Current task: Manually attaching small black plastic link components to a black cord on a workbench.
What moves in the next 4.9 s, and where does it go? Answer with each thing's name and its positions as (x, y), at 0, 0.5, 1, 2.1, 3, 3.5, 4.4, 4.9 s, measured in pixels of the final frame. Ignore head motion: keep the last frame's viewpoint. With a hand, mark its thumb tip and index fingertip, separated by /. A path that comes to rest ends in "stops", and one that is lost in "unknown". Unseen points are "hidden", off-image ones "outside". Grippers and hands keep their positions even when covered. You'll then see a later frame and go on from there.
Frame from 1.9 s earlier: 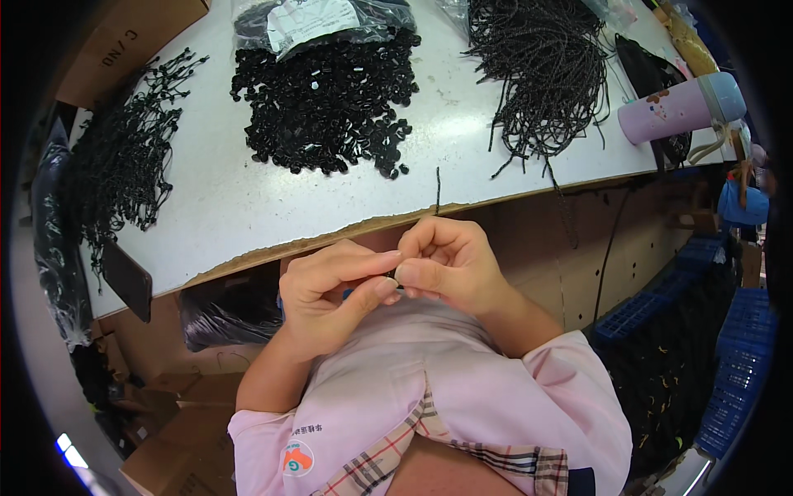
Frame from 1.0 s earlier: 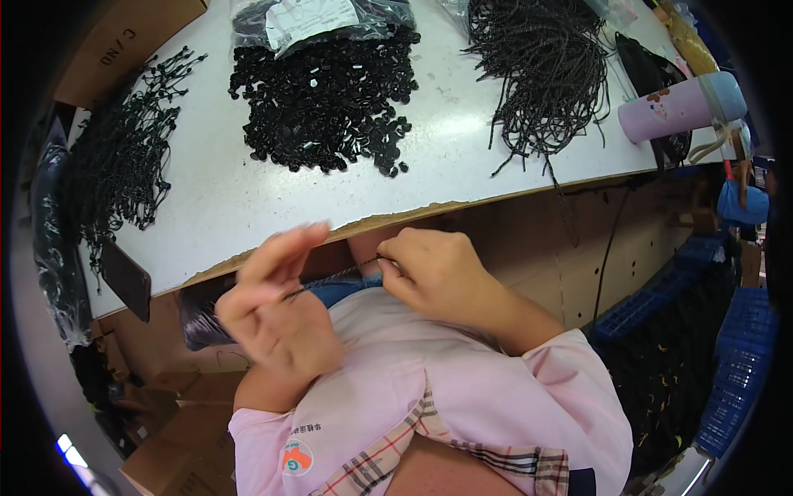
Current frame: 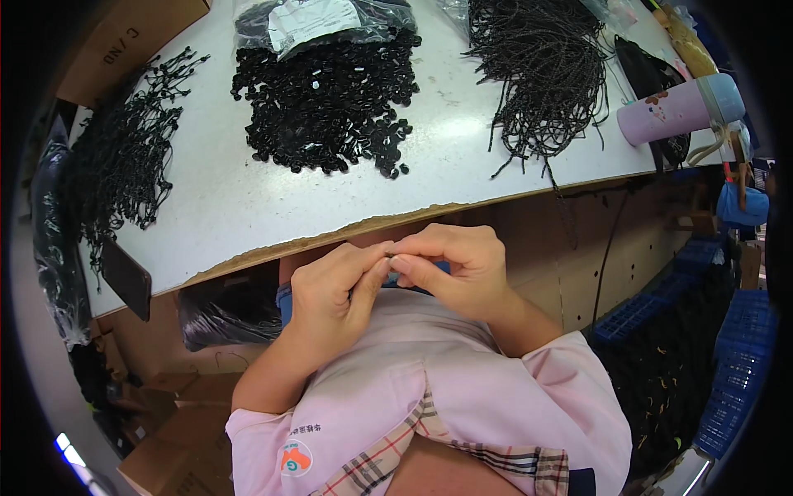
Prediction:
black braided cord: (389, 257) (407, 262) (391, 266) (396, 260) (239, 220) hidden hidden hidden
black braided cord: hidden hidden hidden (509, 162) (509, 162) (499, 167) (405, 240) (413, 253)
left hand: (382, 263)/(388, 243) (386, 283)/(381, 296) (393, 284)/(383, 296) (392, 266)/(387, 258) (211, 224)/(200, 218) (385, 167)/(371, 172) (376, 206)/(368, 204) (398, 263)/(407, 243)
right hand: (404, 260)/(393, 247) (432, 250)/(429, 243) (391, 283)/(394, 268) (410, 271)/(404, 258) (448, 243)/(443, 219) (452, 223)/(458, 217) (413, 248)/(404, 239) (421, 257)/(419, 248)

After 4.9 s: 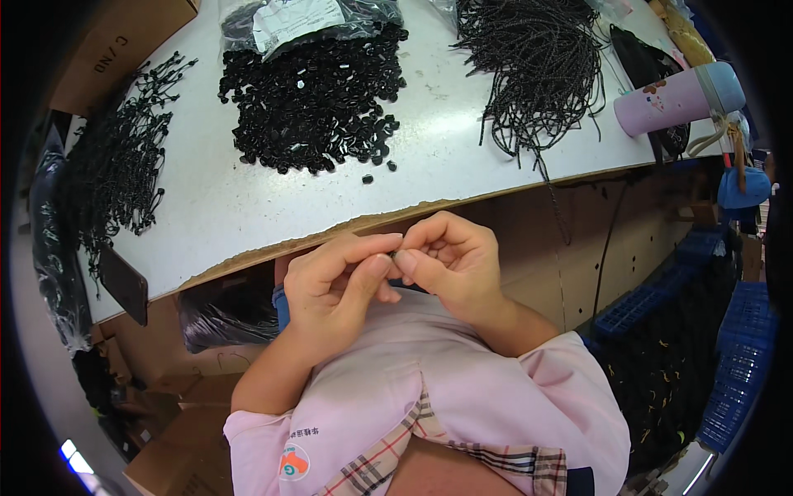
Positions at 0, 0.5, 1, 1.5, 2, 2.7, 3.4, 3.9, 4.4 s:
black braided cord: (398, 254) (399, 262) (396, 263) (389, 258) (328, 270) (385, 279) (398, 262) (383, 270) (399, 310)
left hand: (383, 264)/(393, 243) (385, 269)/(396, 245) (383, 266)/(395, 242) (381, 272)/(389, 245) (272, 284)/(281, 269) (380, 268)/(391, 238) (376, 271)/(374, 288) (375, 276)/(373, 285) (392, 300)/(395, 289)
right hand: (408, 257)/(405, 248) (406, 263)/(404, 255) (403, 263)/(399, 256) (400, 254)/(394, 249) (384, 267)/(381, 252) (396, 271)/(385, 258) (421, 270)/(422, 258) (385, 278)/(390, 271) (403, 298)/(395, 283)

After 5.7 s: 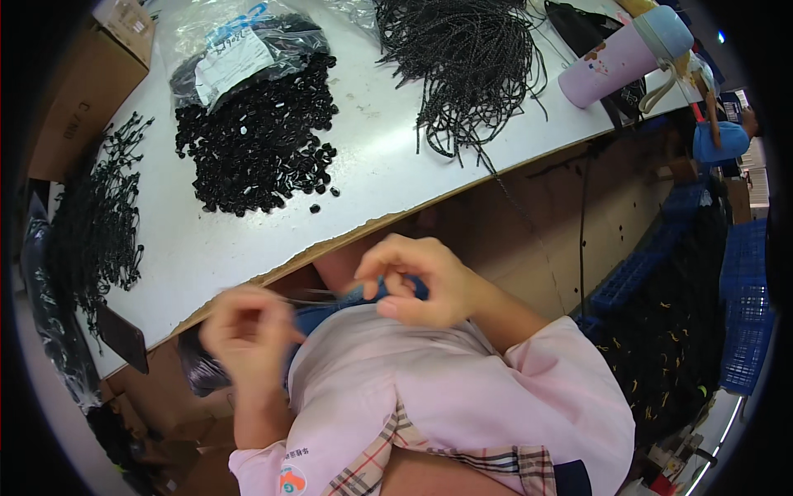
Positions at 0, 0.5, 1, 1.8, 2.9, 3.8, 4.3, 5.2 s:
black braided cord: (494, 174) (483, 181) (477, 173) (550, 201) (519, 105) (355, 260) (355, 282) (352, 288)
small black plastic link: hidden hidden hidden hidden hidden (343, 259) (345, 281) (348, 292)
left hand: (262, 304)/(255, 307) (407, 228)/(438, 176) (385, 95)/(395, 99) (471, 129)/(474, 92) (415, 211)/(406, 195) (334, 269)/(331, 254) (348, 292)/(344, 263) (352, 302)/(341, 274)
right hand: (388, 304)/(376, 273) (497, 215)/(502, 208) (504, 216)/(499, 208) (708, 270)/(707, 261) (523, 131)/(521, 119) (373, 269)/(352, 255) (369, 282)/(361, 273) (363, 281)/(359, 275)

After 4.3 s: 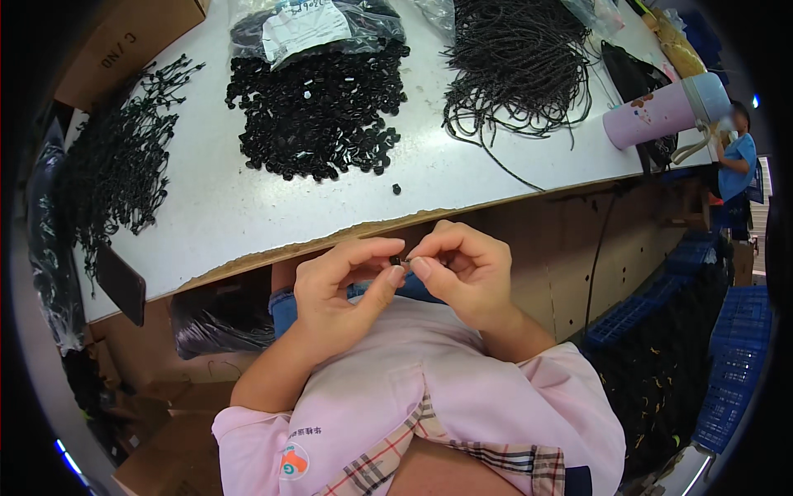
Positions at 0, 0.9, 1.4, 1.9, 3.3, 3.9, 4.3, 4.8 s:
black braided cord: (406, 263) (405, 267) (346, 273) (389, 266) (397, 246) (416, 321) (403, 275) (396, 265)
small black plastic link: (395, 260) (398, 271) (389, 259) hidden (391, 214) hidden hidden hidden
left hand: (395, 272)/(399, 242) (398, 282)/(397, 252) (285, 293)/(284, 272) (383, 249)/(393, 224) (397, 268)/(398, 296) (400, 311)/(406, 291) (393, 279)/(399, 262) (397, 268)/(395, 264)
right hand: (421, 265)/(415, 255) (420, 263)/(415, 257) (390, 272)/(393, 264) (407, 259)/(395, 252) (409, 297)/(413, 290) (421, 306)/(423, 295) (414, 277)/(410, 263) (401, 266)/(415, 259)

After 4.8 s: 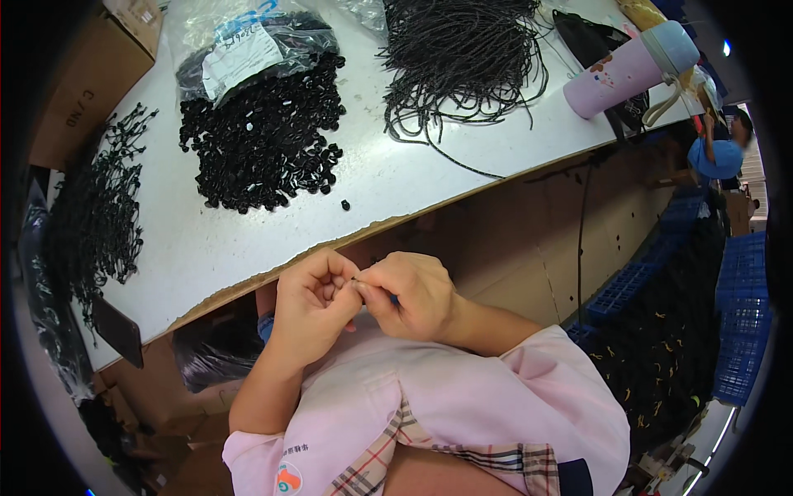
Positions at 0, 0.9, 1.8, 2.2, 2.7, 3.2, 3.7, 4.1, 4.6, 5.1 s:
black braided cord: (356, 281) (384, 335) (372, 294) (368, 312) hidden hidden hidden hidden hidden hidden
black braided cord: (446, 155) (446, 155) (446, 155) (446, 155) (447, 154) (403, 184) (394, 184) (415, 178) (450, 175) (472, 196)
small black plastic link: (346, 205) (346, 205) (346, 205) (346, 205) (346, 205) (343, 227) (341, 251) (344, 277) (333, 237) (324, 167)
left hand: (359, 284)/(356, 280) (372, 326)/(378, 314) (366, 296)/(358, 294) (355, 335)/(344, 322) (293, 221)/(279, 212) (332, 228)/(337, 207) (340, 262)/(341, 240) (342, 287)/(334, 257) (335, 251)/(336, 223) (322, 178)/(322, 153)
right hand: (360, 282)/(369, 275) (386, 321)/(383, 306) (399, 290)/(400, 275) (386, 306)/(388, 279) (491, 181)/(499, 177) (379, 293)/(373, 285) (454, 100)/(426, 93) (359, 275)/(351, 269) (350, 230)/(348, 227) (335, 169)/(328, 166)

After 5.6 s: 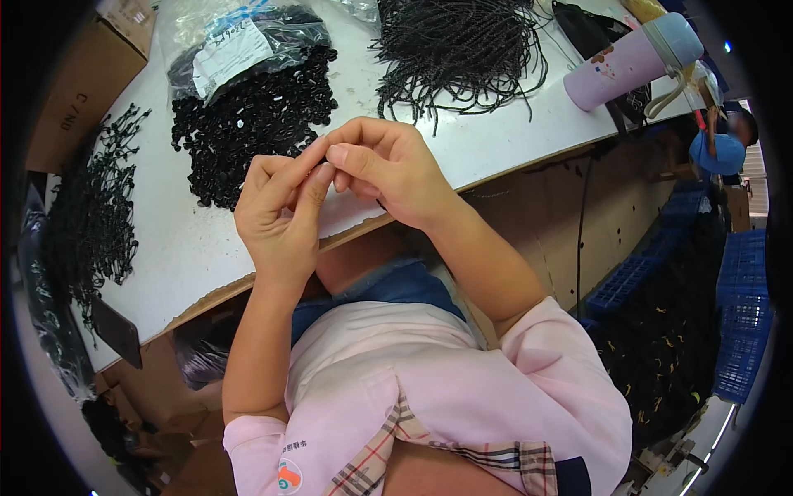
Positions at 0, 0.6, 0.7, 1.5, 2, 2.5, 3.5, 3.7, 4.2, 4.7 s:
black braided cord: (477, 196) (379, 200) (380, 204) (396, 158) hidden hidden hidden hidden hidden hidden
small black plastic link: (326, 159) (336, 152) (337, 150) (580, 187) hidden hidden hidden hidden hidden hidden
left hand: (326, 173)/(318, 140) (456, 242)/(452, 229) (481, 222)/(471, 219) (410, 110)/(372, 129) (383, 262)/(391, 238) (365, 271)/(364, 263) (257, 282)/(263, 273) (287, 273)/(287, 271) (295, 264)/(300, 269) (329, 280)/(332, 249)
right hand: (332, 155)/(322, 160) (341, 146)/(336, 147) (344, 143)/(339, 144) (583, 184)/(575, 173) (397, 248)/(381, 250) (381, 269)/(374, 273) (319, 301)/(323, 291) (310, 309)/(308, 299) (324, 289)/(313, 282) (339, 288)/(330, 277)

